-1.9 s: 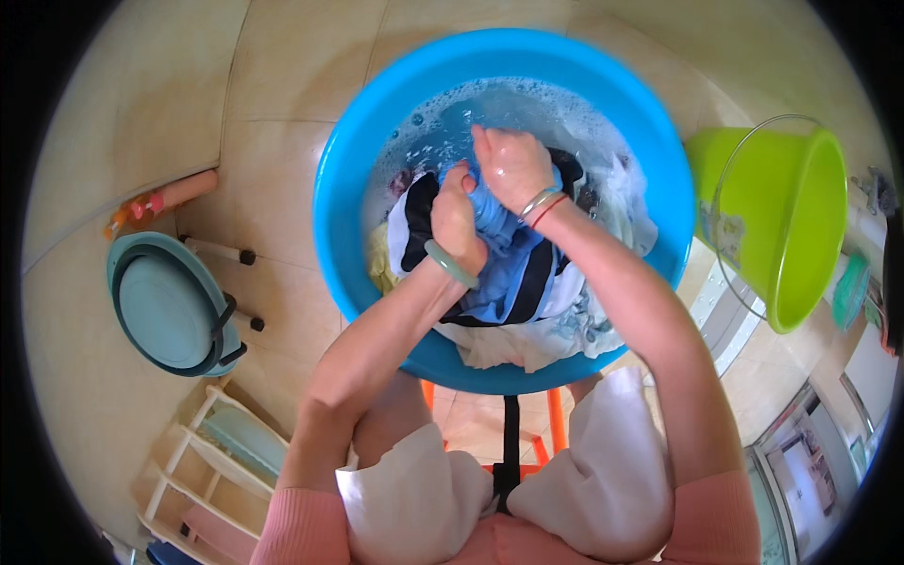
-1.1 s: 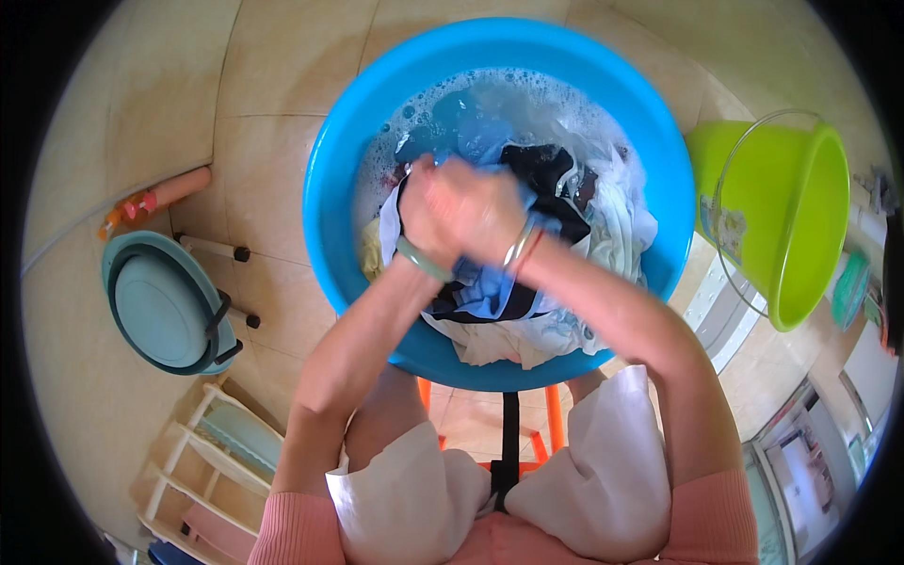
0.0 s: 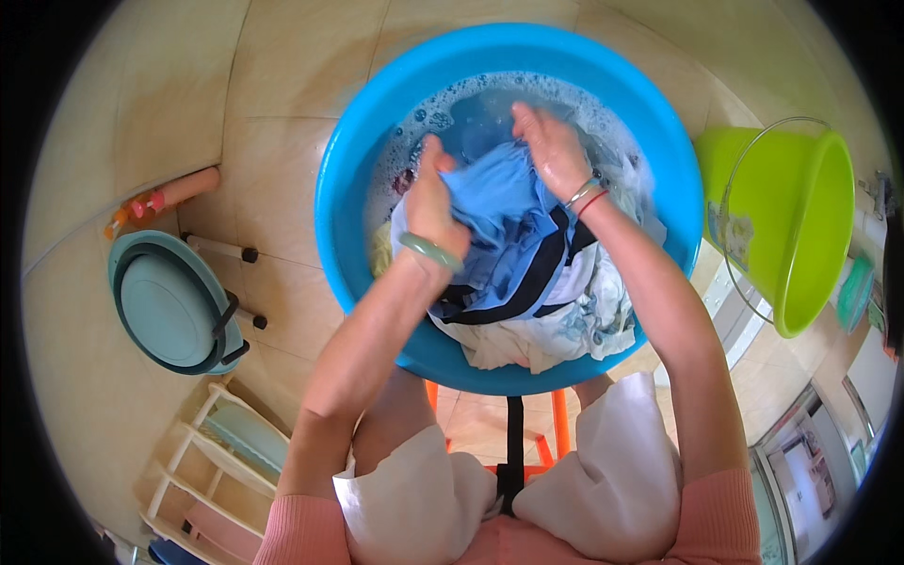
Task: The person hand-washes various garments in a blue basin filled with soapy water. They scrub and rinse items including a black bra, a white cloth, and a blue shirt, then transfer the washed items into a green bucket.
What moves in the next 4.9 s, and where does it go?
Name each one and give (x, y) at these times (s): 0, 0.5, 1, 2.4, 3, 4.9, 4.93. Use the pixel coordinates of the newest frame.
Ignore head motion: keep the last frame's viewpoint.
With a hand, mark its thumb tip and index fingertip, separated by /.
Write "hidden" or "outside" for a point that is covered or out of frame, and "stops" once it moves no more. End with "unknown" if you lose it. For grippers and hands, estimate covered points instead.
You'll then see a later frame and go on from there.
blue shirt with dark trim: (501, 233) (504, 251) (507, 222) (511, 222) (545, 241) (542, 236) (511, 258)
left hand: (432, 140)/(446, 165) (460, 161)/(467, 185) (430, 153)/(457, 176) (453, 203)/(447, 126) (453, 139)/(481, 136) (450, 176)/(464, 167) (456, 178)/(473, 172)
right hand: (507, 121)/(512, 126) (474, 145)/(483, 135) (557, 120)/(572, 136) (568, 147)/(562, 108) (426, 225)/(426, 216) (438, 195)/(448, 196) (455, 166)/(466, 174)

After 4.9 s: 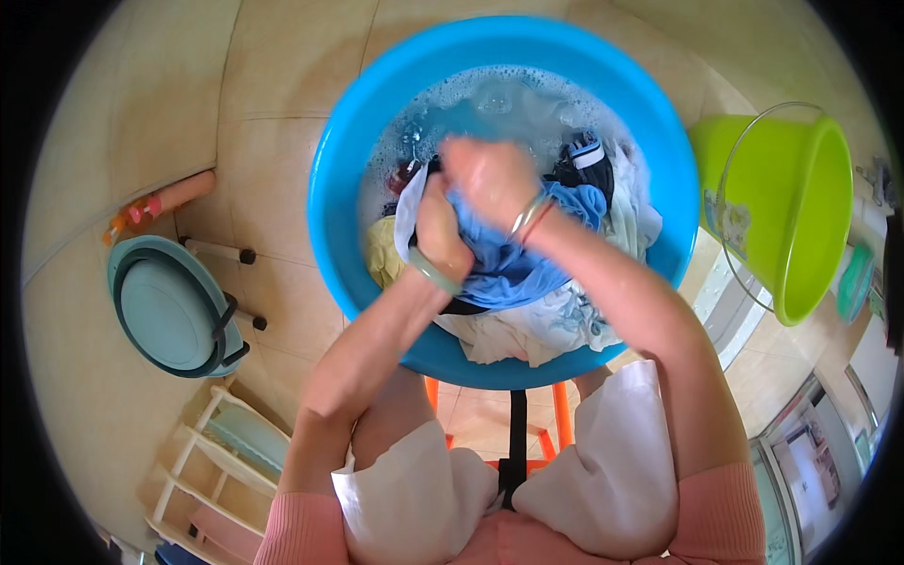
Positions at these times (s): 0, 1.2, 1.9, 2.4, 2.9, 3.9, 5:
blue shirt with dark trim: (511, 251) (496, 224) (483, 217) (460, 231) (492, 204) (502, 228) (498, 235)
left hand: (456, 172)/(473, 166) (431, 205)/(414, 174) (403, 173)/(406, 174) (387, 250)/(395, 207) (327, 229)/(315, 181) (464, 159)/(489, 157) (462, 166)/(469, 172)
right hand: (455, 159)/(466, 167) (518, 182)/(521, 160) (561, 152)/(579, 121) (512, 215)/(512, 168) (596, 200)/(566, 115) (472, 135)/(482, 139) (461, 145)/(478, 155)

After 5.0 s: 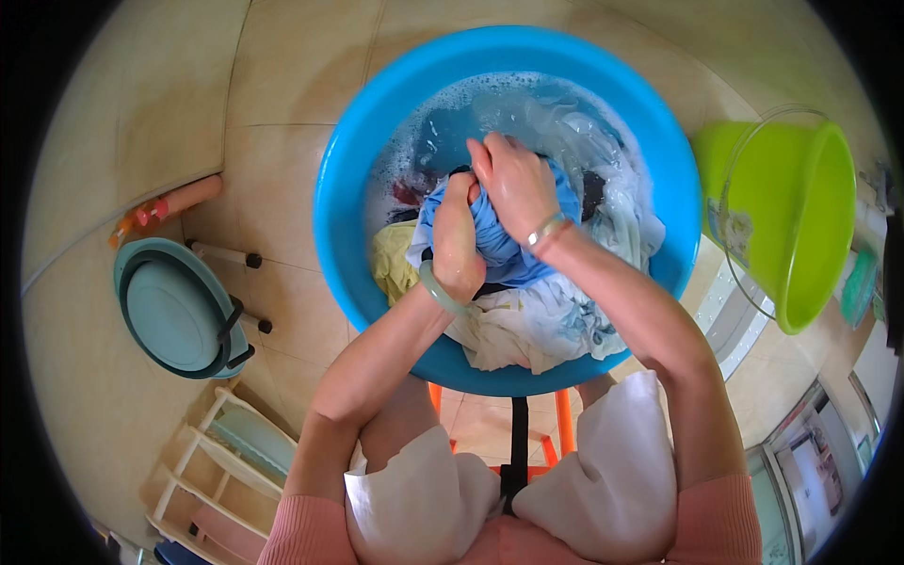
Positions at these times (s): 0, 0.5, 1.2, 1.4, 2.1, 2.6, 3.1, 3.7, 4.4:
blue shirt with dark trim: (501, 243) (499, 245) (496, 212) (497, 209) (537, 220) (484, 203) (498, 204) (509, 224) (487, 215)
left hand: (466, 174)/(474, 180) (460, 174)/(473, 183) (466, 164)/(443, 120) (454, 146)/(447, 112) (454, 157)/(468, 145) (417, 143)/(423, 127) (442, 120)/(452, 106) (455, 151)/(478, 149) (427, 130)/(453, 124)
right hand: (465, 153)/(482, 163) (467, 161)/(481, 167) (505, 145)/(490, 126) (507, 125)/(497, 111) (394, 226)/(417, 221) (493, 145)/(492, 129) (426, 266)/(432, 251) (458, 146)/(466, 148) (452, 181)/(458, 160)

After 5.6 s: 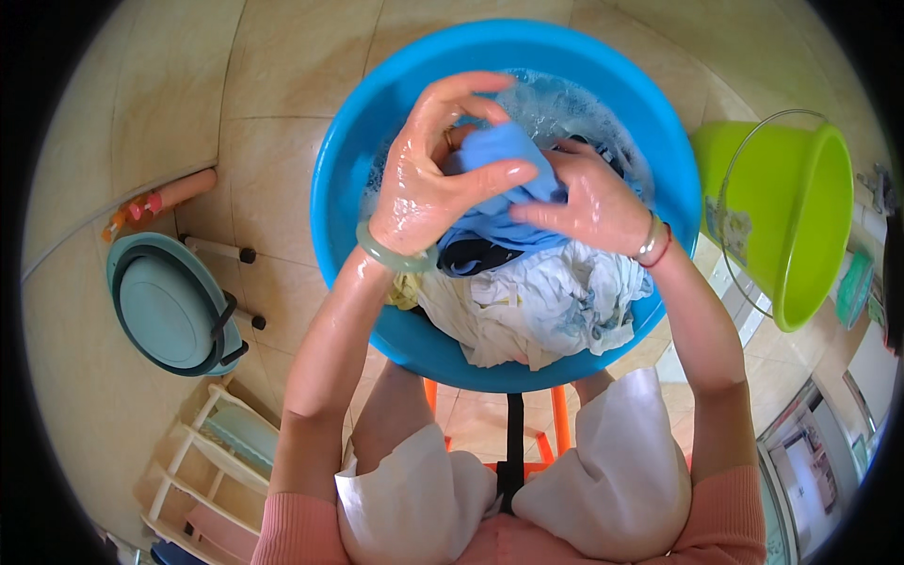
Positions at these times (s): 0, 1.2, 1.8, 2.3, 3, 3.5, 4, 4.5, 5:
blue shirt with dark trim: (501, 201) (515, 197) (479, 169) (499, 160) (514, 169) (524, 170) (506, 165) (505, 159) (501, 154)
left hand: (520, 181)/(492, 86) (445, 128)/(459, 123) (400, 196)/(380, 168) (497, 261)/(524, 234) (458, 159)/(462, 164) (401, 147)/(412, 140) (395, 141)/(400, 130) (408, 106)/(412, 88) (449, 97)/(446, 97)
right hand: (534, 195)/(530, 161) (387, 287)/(412, 272) (536, 113)/(569, 101) (623, 181)/(605, 172) (636, 180)/(614, 162) (656, 173)/(635, 154) (601, 191)/(615, 164) (611, 115)/(601, 120) (570, 132)/(575, 113)

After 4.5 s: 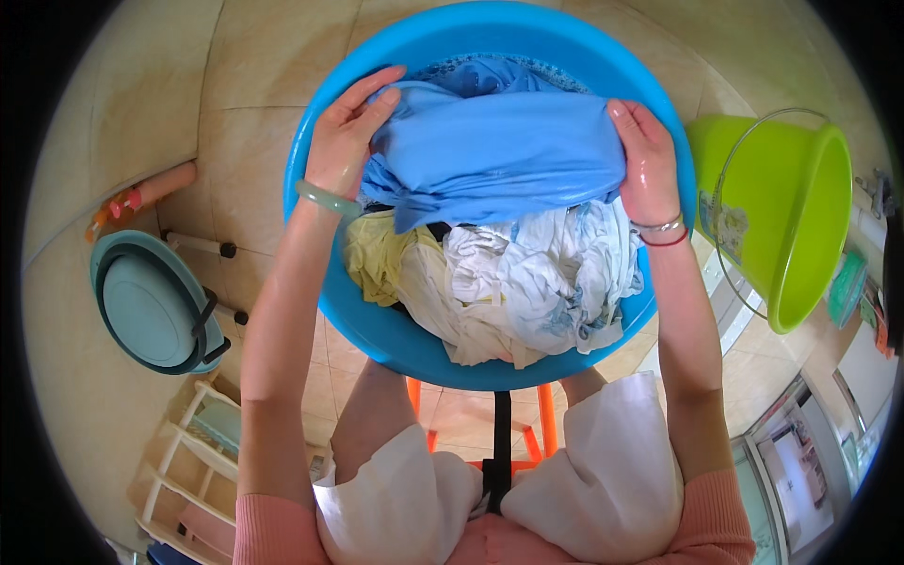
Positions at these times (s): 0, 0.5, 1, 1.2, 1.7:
blue shirt with dark trim: (494, 148) (490, 143) (478, 131) stops
left hand: (392, 91)/(399, 72) (437, 82)/(434, 82) (451, 107)/(478, 112) (453, 124)/(469, 118) (451, 140)/(464, 129)
right hand: (609, 106)/(597, 110) (565, 122)/(571, 103) (458, 124)/(464, 124) (441, 135)/(456, 133) (413, 172)/(429, 176)

